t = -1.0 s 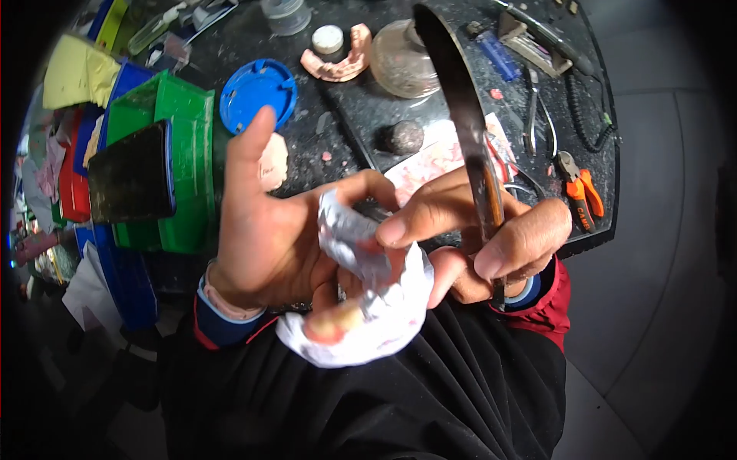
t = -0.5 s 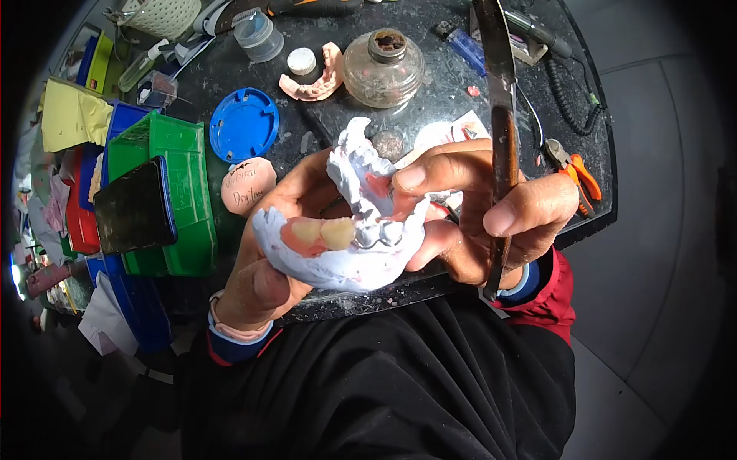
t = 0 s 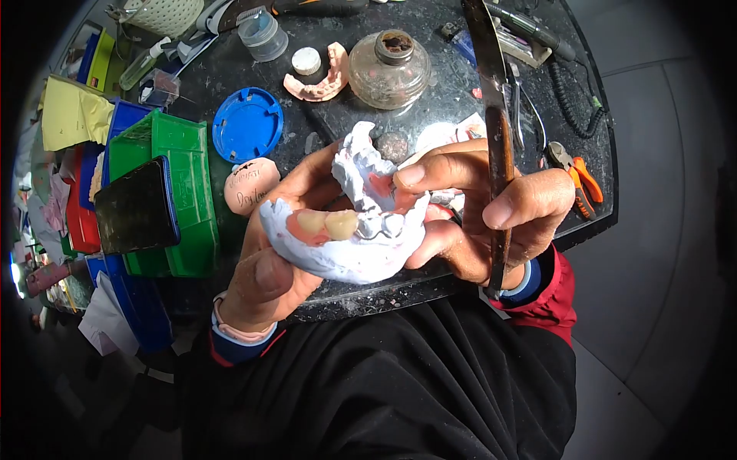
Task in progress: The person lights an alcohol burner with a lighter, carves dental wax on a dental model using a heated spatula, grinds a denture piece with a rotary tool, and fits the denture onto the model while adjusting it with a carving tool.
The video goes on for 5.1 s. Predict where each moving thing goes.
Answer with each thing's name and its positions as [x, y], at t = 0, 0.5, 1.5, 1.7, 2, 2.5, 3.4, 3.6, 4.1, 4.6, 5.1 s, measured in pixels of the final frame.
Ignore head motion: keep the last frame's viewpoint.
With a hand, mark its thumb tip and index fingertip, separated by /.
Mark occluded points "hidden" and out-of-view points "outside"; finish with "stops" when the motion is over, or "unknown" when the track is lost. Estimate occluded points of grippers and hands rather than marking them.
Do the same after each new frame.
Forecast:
white dental model with pink wax and teeth: [351, 221] [319, 183] [295, 162] [297, 157] [300, 158] [302, 162] [306, 165] [306, 168] [301, 154] [297, 157] [294, 156]
wax spatula with wooden handle: [500, 144] [507, 132] [512, 42] [504, 46] [499, 47] stops
left hand: [273, 270]/[353, 136] [246, 203]/[294, 173] [212, 159]/[307, 121] [214, 159]/[312, 119] [216, 161]/[305, 132] [216, 173]/[295, 134] [217, 163]/[294, 129] [215, 163]/[291, 126] [227, 153]/[297, 117] [220, 149]/[303, 123] [247, 171]/[289, 119]
right hand: [414, 266]/[488, 207] [437, 218]/[507, 160] [526, 40]/[517, 31] [510, 44]/[505, 37] [502, 42]/[499, 34] [502, 43]/[497, 35] [504, 41]/[499, 34] [504, 42]/[500, 35] [506, 41]/[503, 34] [505, 42]/[500, 35] [500, 44]/[498, 38]

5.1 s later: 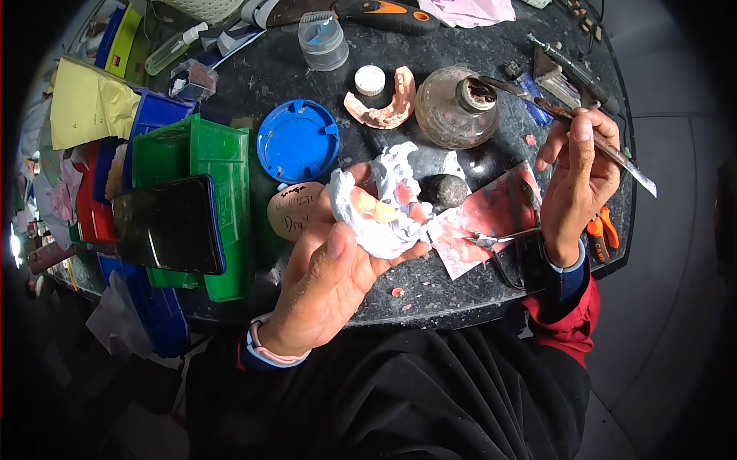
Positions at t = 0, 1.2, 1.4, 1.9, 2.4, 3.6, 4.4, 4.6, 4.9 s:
white dental model with pink wax and teeth: [379, 209] [378, 207] [378, 206] [380, 214] [388, 237] [381, 299] [379, 279] [375, 286] [374, 285]
wax spatula with wooden handle: [573, 122] [573, 121] [576, 122] [575, 123] [573, 125] [567, 118] [536, 206] [489, 241] [474, 238]
left hand: [334, 227]/[366, 159] [340, 233]/[353, 160] [341, 234]/[351, 160] [316, 227]/[368, 156] [360, 260]/[410, 203] [364, 299]/[359, 281] [361, 290]/[369, 256] [380, 297]/[373, 262] [375, 294]/[362, 270]
right hand: [579, 121]/[576, 110] [584, 123]/[573, 110] [585, 122]/[575, 109] [585, 126]/[576, 112] [582, 123]/[579, 112] [581, 124]/[576, 113] [479, 248]/[495, 213] [399, 312]/[415, 280] [406, 304]/[396, 281]

